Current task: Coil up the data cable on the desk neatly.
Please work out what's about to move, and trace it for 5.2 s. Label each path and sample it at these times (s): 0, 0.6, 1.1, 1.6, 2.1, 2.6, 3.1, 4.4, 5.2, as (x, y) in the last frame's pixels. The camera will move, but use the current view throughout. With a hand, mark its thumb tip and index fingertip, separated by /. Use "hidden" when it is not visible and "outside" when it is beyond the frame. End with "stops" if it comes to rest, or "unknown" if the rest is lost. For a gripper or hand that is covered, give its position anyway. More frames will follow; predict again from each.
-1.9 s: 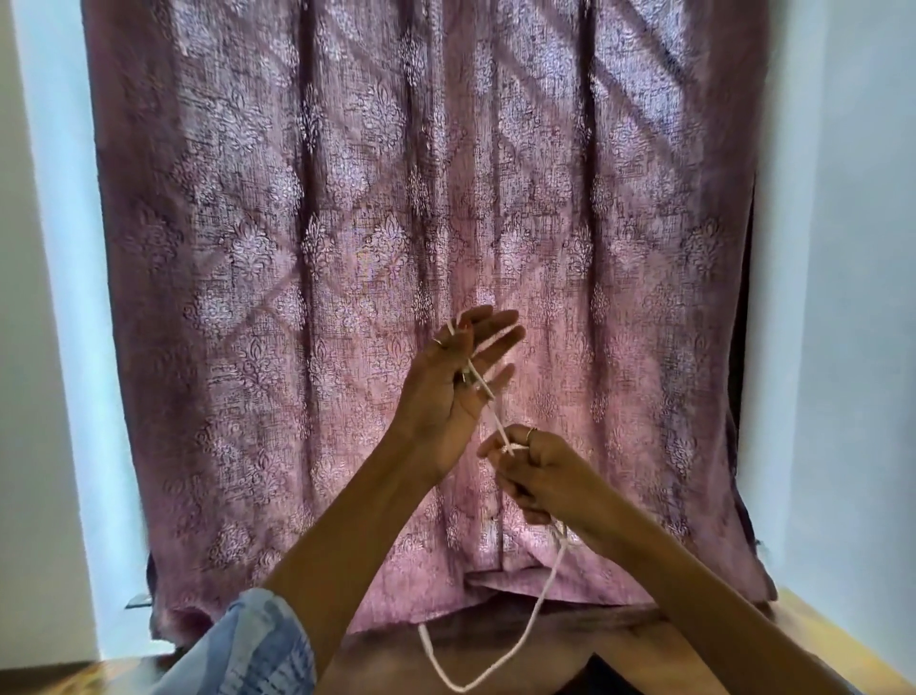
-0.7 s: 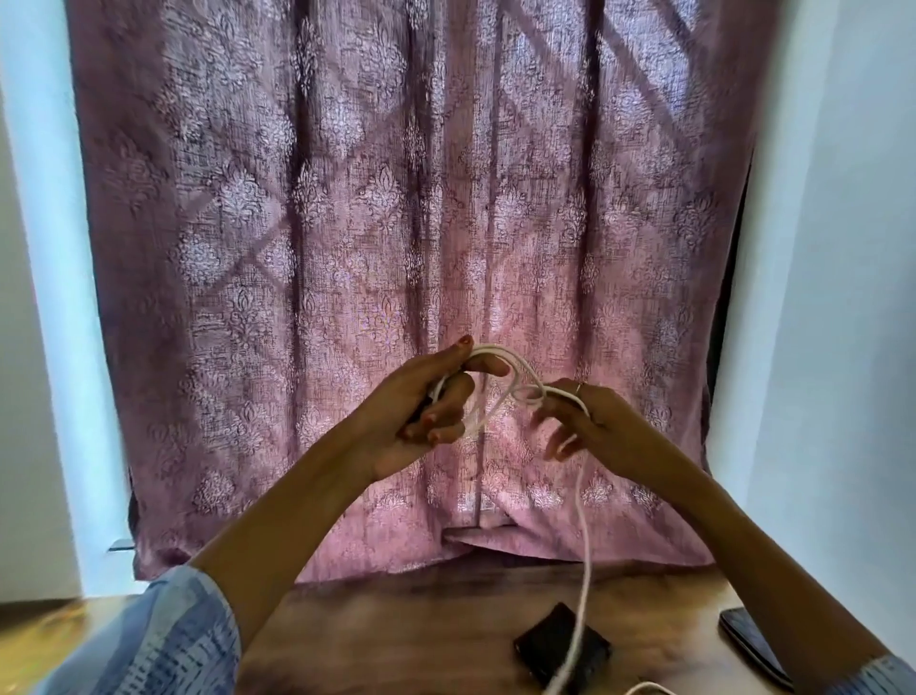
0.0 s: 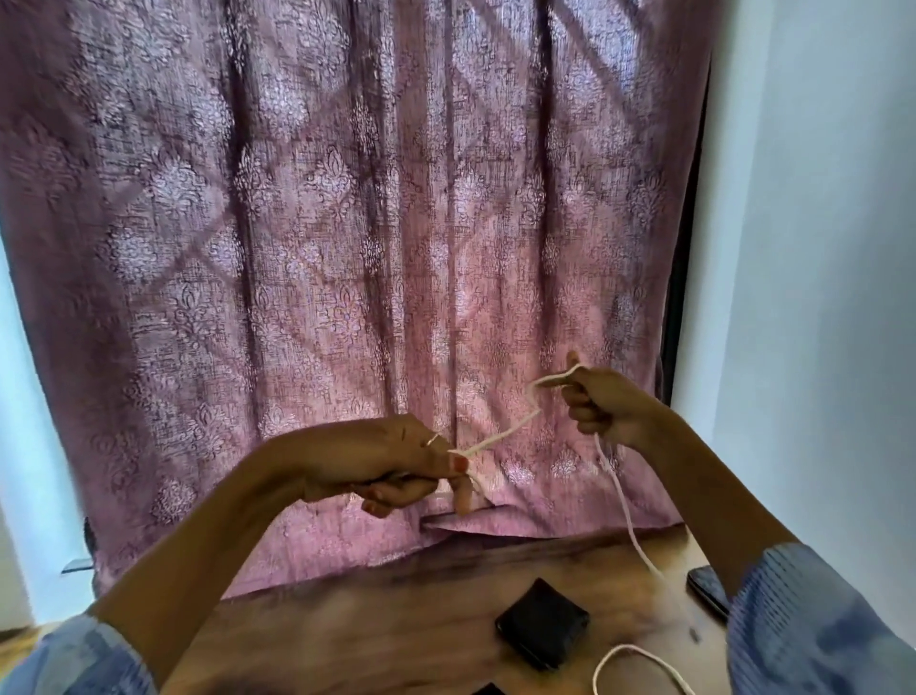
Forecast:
white data cable: (515, 423) (492, 362) (466, 320) (493, 263) (586, 423) (493, 395) (476, 430) (521, 638) (543, 633)
left hand: (468, 460)/(469, 505) (465, 289)/(517, 314) (465, 238)/(516, 223) (546, 318)/(549, 278) (557, 373)/(581, 475) (490, 338)/(529, 315) (520, 428)/(509, 439) (487, 454)/(506, 514) (562, 526)/(558, 550)
right hand: (566, 359)/(541, 388) (487, 510)/(476, 492) (507, 372)/(487, 379) (475, 408)/(458, 420) (567, 387)/(571, 393) (518, 474)/(501, 498) (492, 515)/(493, 514) (535, 497)/(508, 526) (599, 561)/(573, 550)

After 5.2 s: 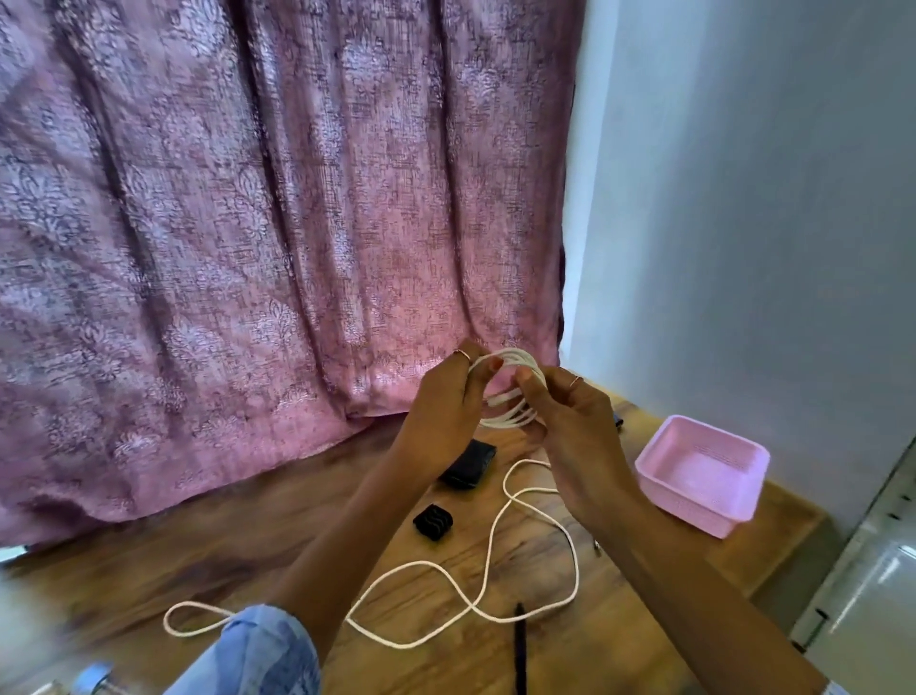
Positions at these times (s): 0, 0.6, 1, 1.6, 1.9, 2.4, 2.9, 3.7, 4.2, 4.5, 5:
white data cable: (508, 387) (560, 402) (652, 415) (698, 441) (694, 456) (691, 451) (685, 455) (674, 463) stops
white data cable: (458, 590) (458, 590) (458, 590) (458, 590) (458, 590) (458, 590) (458, 590) (458, 590) (341, 608) (313, 602) (257, 450)
left hand: (494, 354)/(492, 372) (537, 368)/(540, 376) (638, 388)/(641, 406) (683, 442)/(675, 448) (696, 472)/(681, 476) (699, 475)/(667, 471) (645, 426)/(640, 421) (272, 567)/(270, 578) (142, 686)/(157, 690) (207, 607)/(206, 643) (318, 448)/(333, 464)
right hand: (523, 369)/(504, 366) (538, 422)/(534, 395) (666, 444)/(640, 404) (709, 443)/(698, 445) (700, 454)/(693, 458) (708, 447)/(700, 449) (664, 422)/(658, 421) (392, 549)/(381, 547) (281, 654)/(275, 648) (299, 599)/(287, 600) (374, 428)/(377, 432)

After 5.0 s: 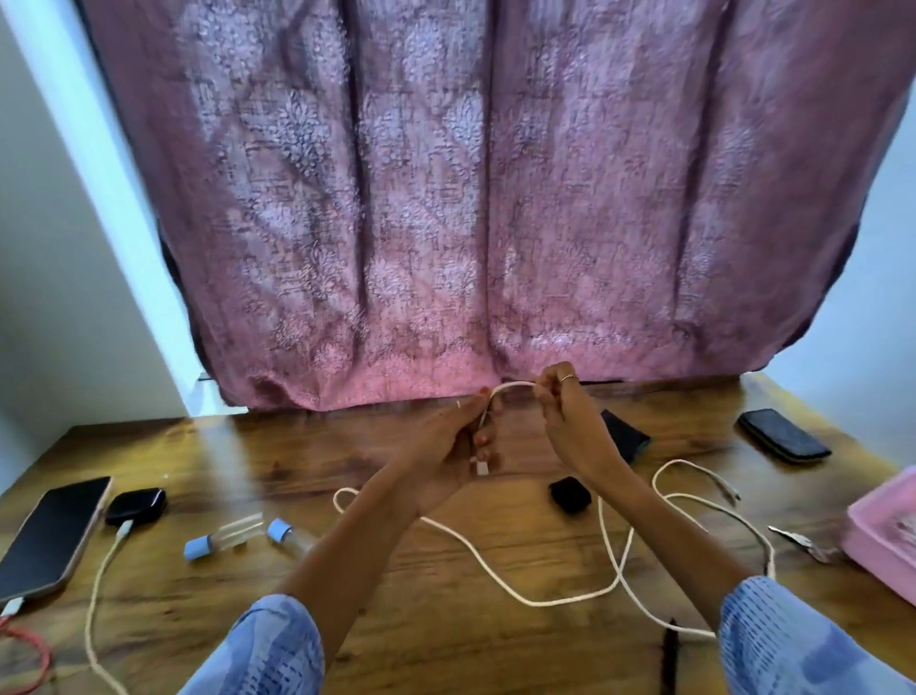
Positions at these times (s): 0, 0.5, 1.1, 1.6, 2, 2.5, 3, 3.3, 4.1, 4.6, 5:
white data cable: (518, 387) (569, 354) (616, 275) (596, 244) (583, 215) (565, 213) (608, 229) (621, 213) (566, 246) (612, 245) (619, 250)
left hand: (490, 392)/(503, 412) (571, 245)/(565, 218) (618, 260)/(642, 242) (649, 192)/(685, 198) (628, 142)/(637, 129) (618, 203)/(619, 145) (684, 161)/(706, 214) (699, 144)/(740, 178) (638, 246)/(642, 206) (681, 188)/(692, 233) (688, 185)/(713, 182)
right hand: (540, 387)/(543, 391) (585, 366)/(579, 376) (653, 256)/(650, 254) (652, 218)/(644, 235) (626, 290)/(610, 303) (664, 217)/(654, 216) (688, 162)/(683, 169) (697, 180)/(666, 221) (655, 277)/(654, 283) (692, 215)/(690, 225) (636, 316)/(623, 321)

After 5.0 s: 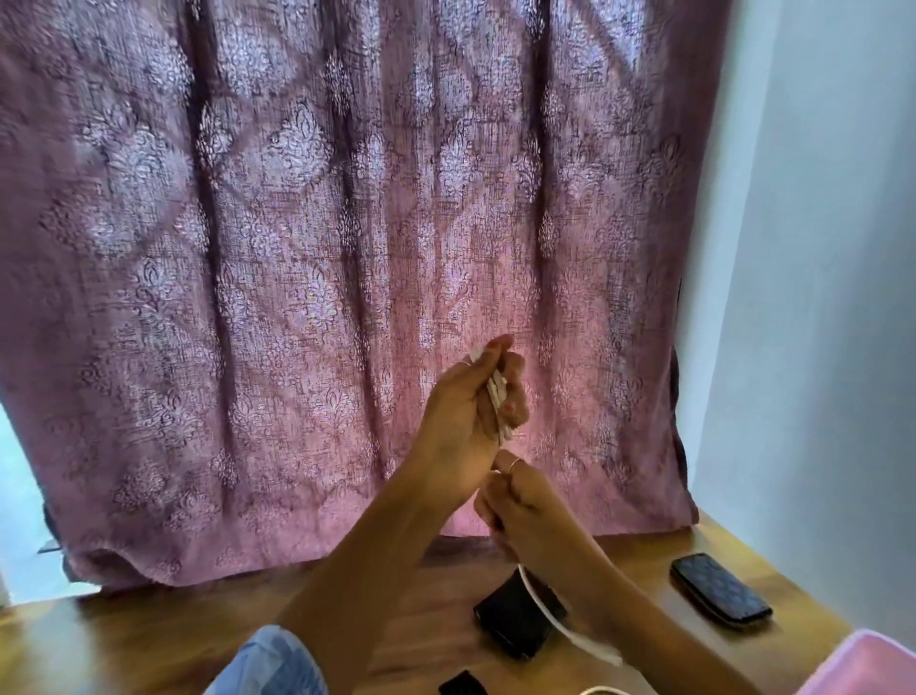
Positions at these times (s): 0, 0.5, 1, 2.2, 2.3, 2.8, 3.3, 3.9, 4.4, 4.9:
white data cable: (497, 394) (478, 381) (512, 448) (614, 616) (643, 643) outside outside outside outside outside
left hand: (500, 349)/(518, 348) (523, 404)/(524, 399) (516, 390)/(518, 480) (602, 516)/(612, 576) (631, 538)/(643, 601) (842, 693)/outside outside outside outside/(847, 693) (616, 617)/(601, 619)
right hand: (483, 478)/(467, 486) (534, 478)/(517, 470) (581, 413)/(563, 388) (641, 628)/(616, 568) (686, 663)/(652, 580) outside outside outside (877, 682)/(878, 686) (667, 626)/(667, 628)

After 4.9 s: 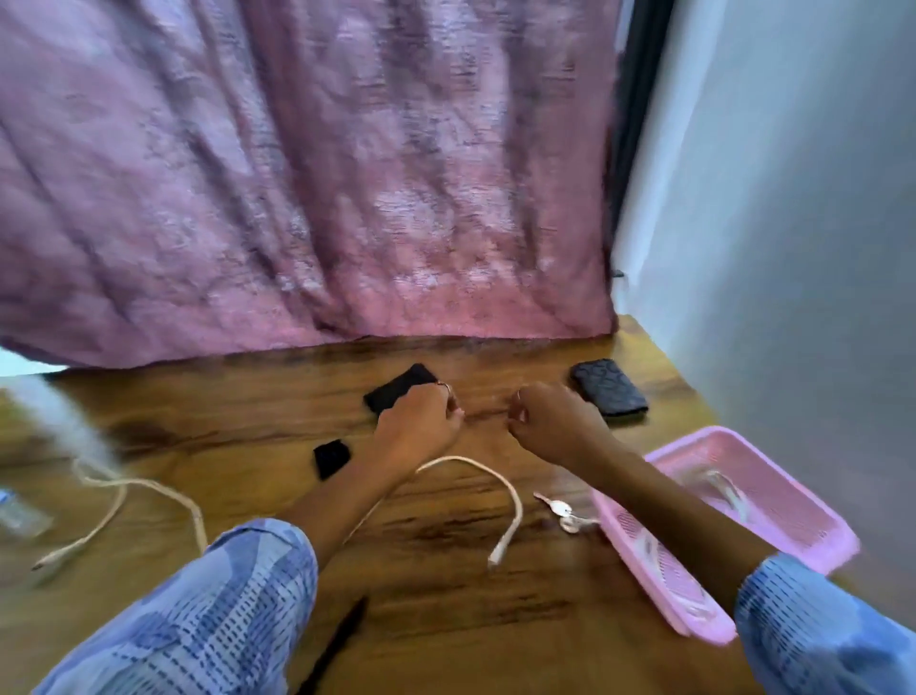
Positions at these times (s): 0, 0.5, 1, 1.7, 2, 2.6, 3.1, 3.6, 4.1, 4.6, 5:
white data cable: (437, 461) (437, 461) (125, 487) (240, 470) (210, 317) (245, 206) (260, 174) (236, 241) (155, 227) (225, 161) (220, 151)
left hand: (462, 406)/(454, 407) (150, 456)/(143, 466) (18, 548)/(30, 548) (31, 389)/(44, 401) (55, 346)/(57, 362) outside outside outside outside outside/(4, 202) outside
right hand: (507, 415)/(511, 417) (222, 463)/(232, 459) (102, 511)/(99, 508) (53, 389)/(45, 366) (91, 334)/(89, 358) (165, 226)/(143, 251) (115, 178)/(52, 220) (114, 280)/(104, 320) outside outside outside

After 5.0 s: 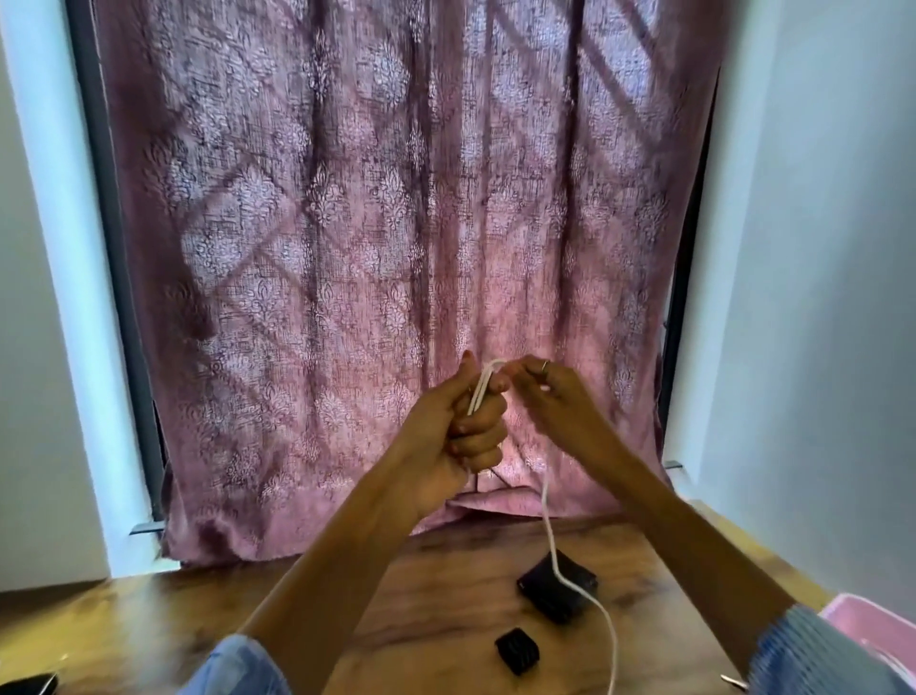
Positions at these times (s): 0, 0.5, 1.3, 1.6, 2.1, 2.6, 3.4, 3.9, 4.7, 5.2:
white data cable: (491, 384) (499, 332) (494, 363) (515, 358) (472, 373) (515, 401) (514, 435) (632, 526) (752, 508) (827, 503)
left hand: (479, 354)/(507, 391) (495, 271)/(506, 254) (501, 317)/(521, 372) (530, 300)/(562, 282) (519, 376)/(507, 351) (527, 347)/(586, 396) (556, 458)/(559, 422) (644, 468)/(689, 565) (758, 455)/(765, 495) (814, 471)/(822, 483)
right hand: (505, 366)/(489, 382) (500, 388)/(491, 409) (505, 328)/(512, 346) (494, 387)/(490, 422) (506, 436)/(509, 442) (542, 380)/(530, 395) (547, 502)/(546, 502) (695, 497)/(667, 474) (734, 478)/(738, 486) (832, 480)/(807, 485)

